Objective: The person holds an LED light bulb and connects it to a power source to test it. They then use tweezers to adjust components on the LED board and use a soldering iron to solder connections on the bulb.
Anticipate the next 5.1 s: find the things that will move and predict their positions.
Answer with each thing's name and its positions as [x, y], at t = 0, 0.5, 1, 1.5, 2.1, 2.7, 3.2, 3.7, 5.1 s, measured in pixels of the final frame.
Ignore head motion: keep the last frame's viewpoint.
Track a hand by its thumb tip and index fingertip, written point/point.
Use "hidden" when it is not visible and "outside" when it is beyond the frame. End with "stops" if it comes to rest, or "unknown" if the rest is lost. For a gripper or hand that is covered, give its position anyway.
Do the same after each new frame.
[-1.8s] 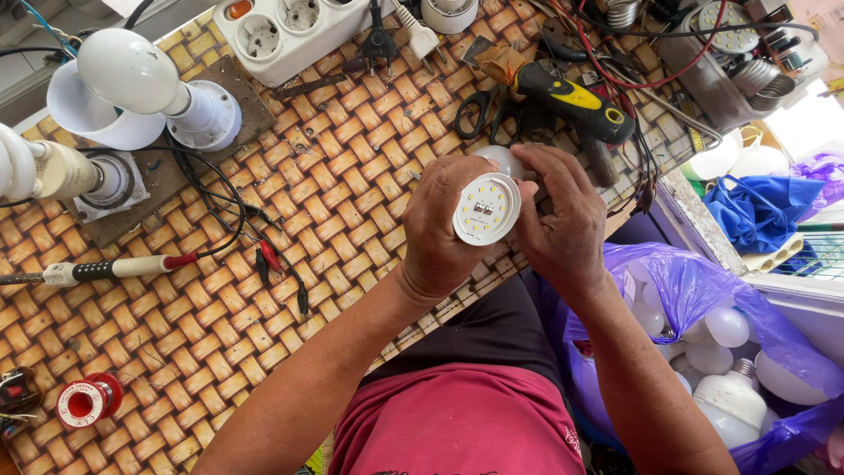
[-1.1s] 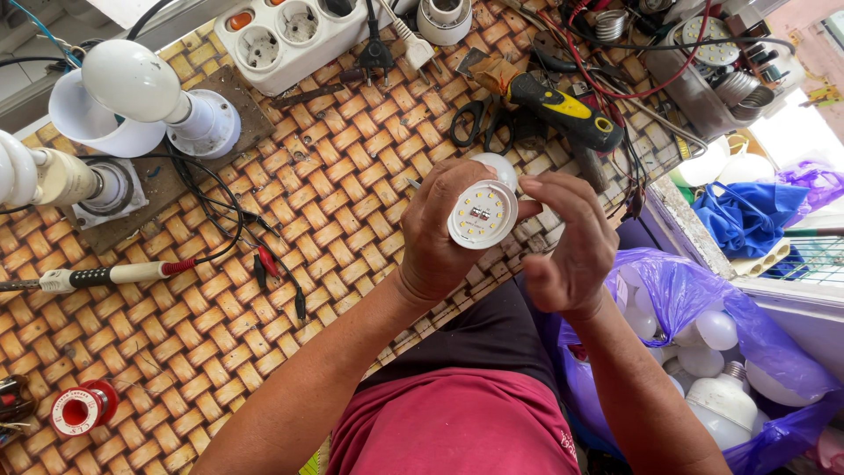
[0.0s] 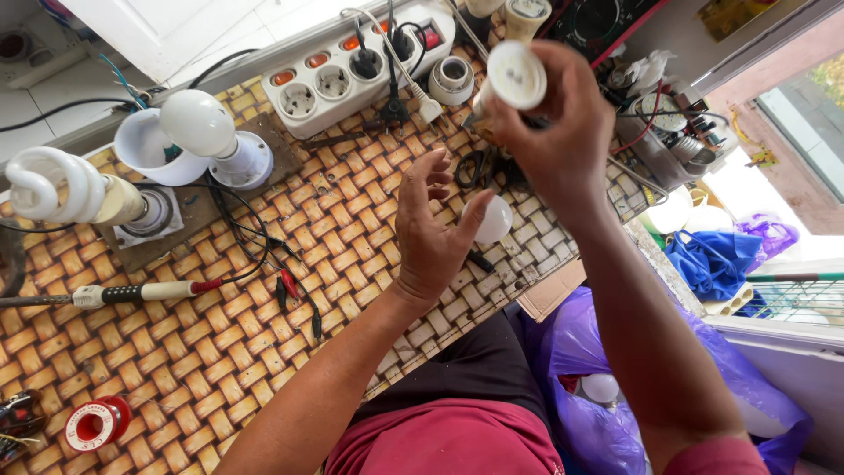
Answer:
white LED bulb body with exposed board: [516, 75] [458, 39] [462, 36] [459, 42] [459, 43] [458, 43] [455, 85] [468, 162] [491, 182]
left hand: [491, 195]/[443, 153] [444, 142]/[425, 127] [430, 141]/[421, 132] [430, 141]/[427, 135] [431, 141]/[429, 135] [430, 142]/[430, 138] [443, 148]/[405, 114] [476, 194]/[444, 138] [506, 213]/[475, 152]
right hand: [486, 102]/[529, 55] [443, 63]/[469, 14] [445, 65]/[470, 15] [444, 69]/[468, 21] [445, 69]/[468, 30] [446, 68]/[463, 24] [449, 110]/[467, 49] [452, 198]/[486, 126] [479, 212]/[521, 155]

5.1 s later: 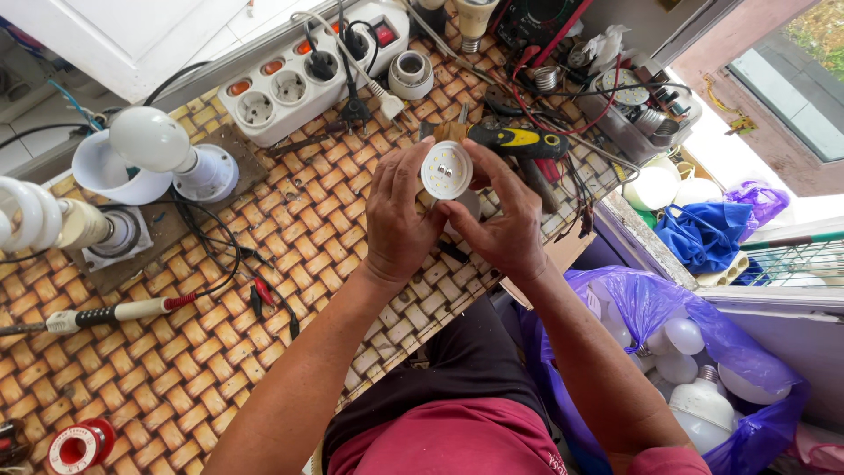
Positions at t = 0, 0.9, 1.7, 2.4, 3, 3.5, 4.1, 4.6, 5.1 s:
white LED bulb body with exposed board: [446, 170] [444, 172] [442, 169] [399, 144] [340, 135] [320, 134] [301, 129] [292, 133] [303, 138]
white power plug: [390, 104] [390, 104] [390, 104] [390, 104] [372, 87] [330, 84] [300, 81] [261, 77] [225, 97]
left hand: [462, 201]/[428, 141] [455, 182]/[428, 143] [453, 180]/[417, 141] [423, 156]/[372, 119] [364, 149]/[305, 115] [346, 145]/[282, 115] [330, 138]/[262, 112] [315, 139]/[258, 119] [329, 155]/[269, 124]
right hand: [438, 202]/[473, 140] [482, 183]/[474, 152] [491, 175]/[474, 158] [458, 126]/[439, 121] [370, 95]/[378, 85] [324, 72]/[317, 53] [296, 61]/[304, 50] [246, 60]/[255, 51] [227, 62]/[236, 53]

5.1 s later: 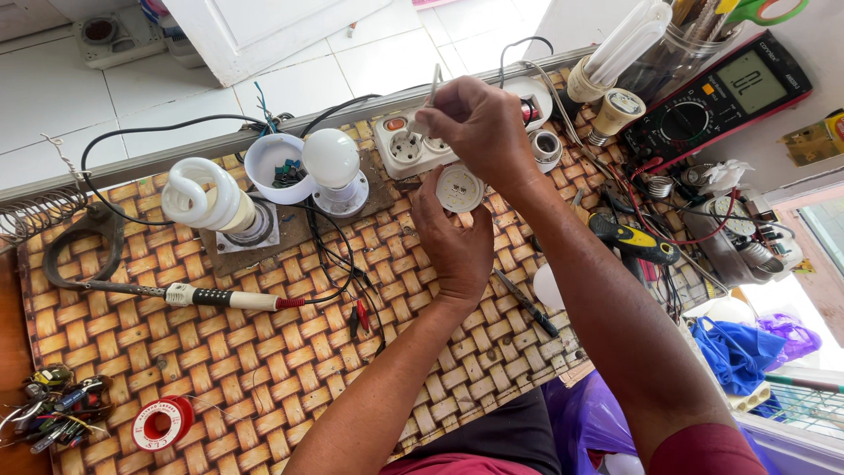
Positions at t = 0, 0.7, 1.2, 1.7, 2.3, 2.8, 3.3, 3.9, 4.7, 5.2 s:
white LED bulb body with exposed board: [459, 189] [419, 194] [406, 196] [407, 192] [415, 194] [446, 201] [726, 327] [746, 353] [757, 409] [789, 399]
white power plug: [410, 139] [407, 142] [404, 147] [394, 143] [392, 142] [413, 148] [421, 151] stops
black lamp socket on white cord: hidden hidden hidden hidden hidden hidden hidden hidden [710, 443] [673, 424]
left hand: [473, 209]/[438, 170] [437, 207]/[399, 176] [423, 212]/[382, 182] [427, 205]/[383, 180] [436, 200]/[397, 180] [476, 199]/[428, 179] [713, 336]/[727, 294] [737, 368]/[765, 322] [758, 443]/[771, 392] [812, 447]/[800, 384]
right hand: [425, 112]/[433, 106] [406, 134]/[417, 129] [401, 145]/[415, 139] [383, 125]/[393, 128] [383, 126]/[389, 134] [437, 139]/[434, 136] [843, 295]/[804, 280] [696, 294]/[688, 294] [839, 326]/[812, 338] [678, 435]/[687, 402]

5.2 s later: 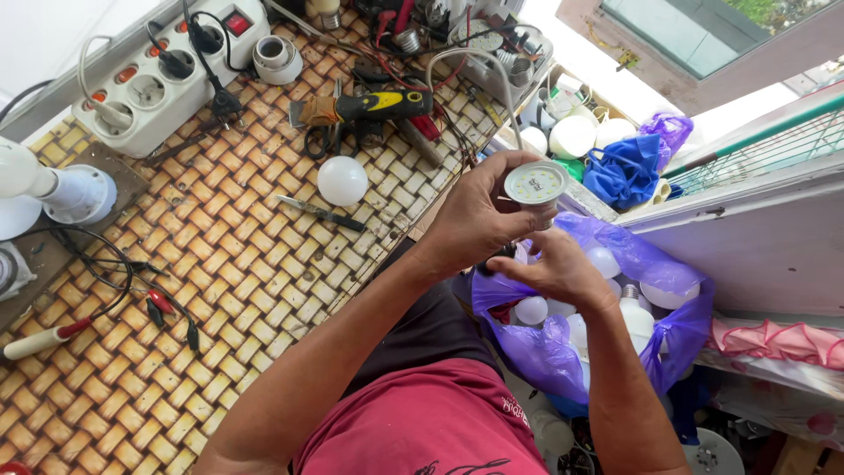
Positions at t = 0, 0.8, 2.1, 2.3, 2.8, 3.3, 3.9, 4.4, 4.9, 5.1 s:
white LED bulb body with exposed board: [534, 185] [297, 240] [322, 257] [323, 257] [318, 249] [313, 241] [314, 239] [313, 240] [304, 223] [295, 223]
black lamp socket on white cord: [496, 257] [380, 232] [387, 243] [385, 241] [381, 235] [380, 235] [379, 237] [377, 236] [364, 234] [359, 239]
left hand: [557, 216]/[544, 166] [309, 255]/[272, 209] [345, 273]/[316, 222] [366, 272]/[322, 218] [357, 258]/[309, 212] [345, 248]/[294, 213] [357, 251]/[288, 190] [364, 259]/[306, 191] [330, 238]/[285, 182] [333, 240]/[282, 183]
right hand: [497, 265]/[505, 233] [388, 235]/[385, 205] [400, 239]/[385, 224] [400, 237]/[385, 222] [393, 242]/[381, 219] [398, 223]/[384, 228] [393, 225]/[388, 235] [394, 226]/[371, 223] [381, 216]/[361, 235] [370, 217]/[352, 242]

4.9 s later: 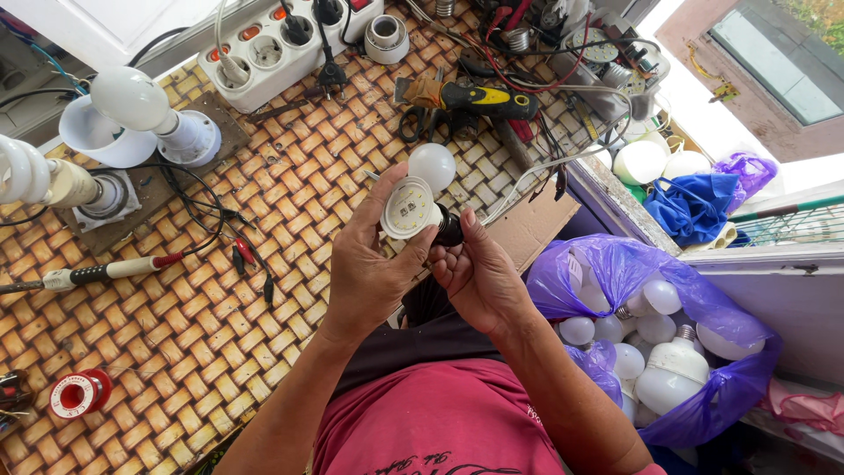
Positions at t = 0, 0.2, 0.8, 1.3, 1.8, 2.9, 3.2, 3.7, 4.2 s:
white LED bulb body with exposed board: [410, 208] [404, 208] [404, 211] [415, 204] [407, 214] [399, 223] [411, 218] [400, 224] [362, 203]
black lamp socket on white cord: [448, 228] [443, 232] [441, 231] [447, 230] [442, 239] [434, 253] [441, 246] [439, 245] [401, 232]
left hand: [433, 228]/[399, 166] [437, 230]/[399, 167] [443, 245]/[395, 173] [438, 233]/[409, 168] [438, 234]/[375, 169] [438, 244]/[392, 176] [431, 242]/[394, 195] [429, 251]/[403, 200] [401, 225]/[385, 192]
right hand: [469, 213]/[444, 228] [459, 212]/[435, 233] [459, 214]/[445, 226] [462, 213]/[432, 229] [453, 217]/[430, 239] [439, 226]/[417, 237] [448, 212]/[430, 245] [448, 219]/[435, 252] [431, 178]/[446, 141]

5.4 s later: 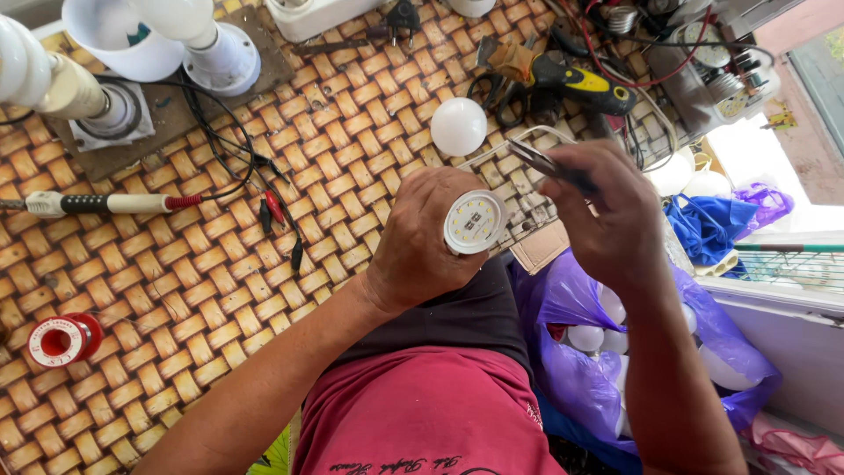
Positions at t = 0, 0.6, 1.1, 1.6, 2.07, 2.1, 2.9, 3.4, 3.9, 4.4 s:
metal tweezers with black grip: [551, 166] [534, 216] [526, 220] [516, 223] [515, 224] [516, 224] [526, 234] [536, 229] [543, 237] [541, 239]
left hand: [493, 228]/[485, 186] [480, 220]/[476, 191] [480, 219]/[478, 189] [484, 220]/[479, 189] [484, 223]/[480, 189] [485, 223]/[480, 189] [488, 218]/[479, 182] [483, 216]/[480, 179] [483, 203]/[469, 177] [486, 207]/[478, 184]
right hand: [544, 179]/[548, 155] [560, 220]/[549, 203] [550, 226]/[551, 208] [539, 226]/[545, 222] [539, 228]/[541, 224] [539, 229]/[541, 225] [537, 240]/[543, 239] [542, 236]/[547, 233] [548, 242]/[551, 239] [542, 247]/[547, 239]

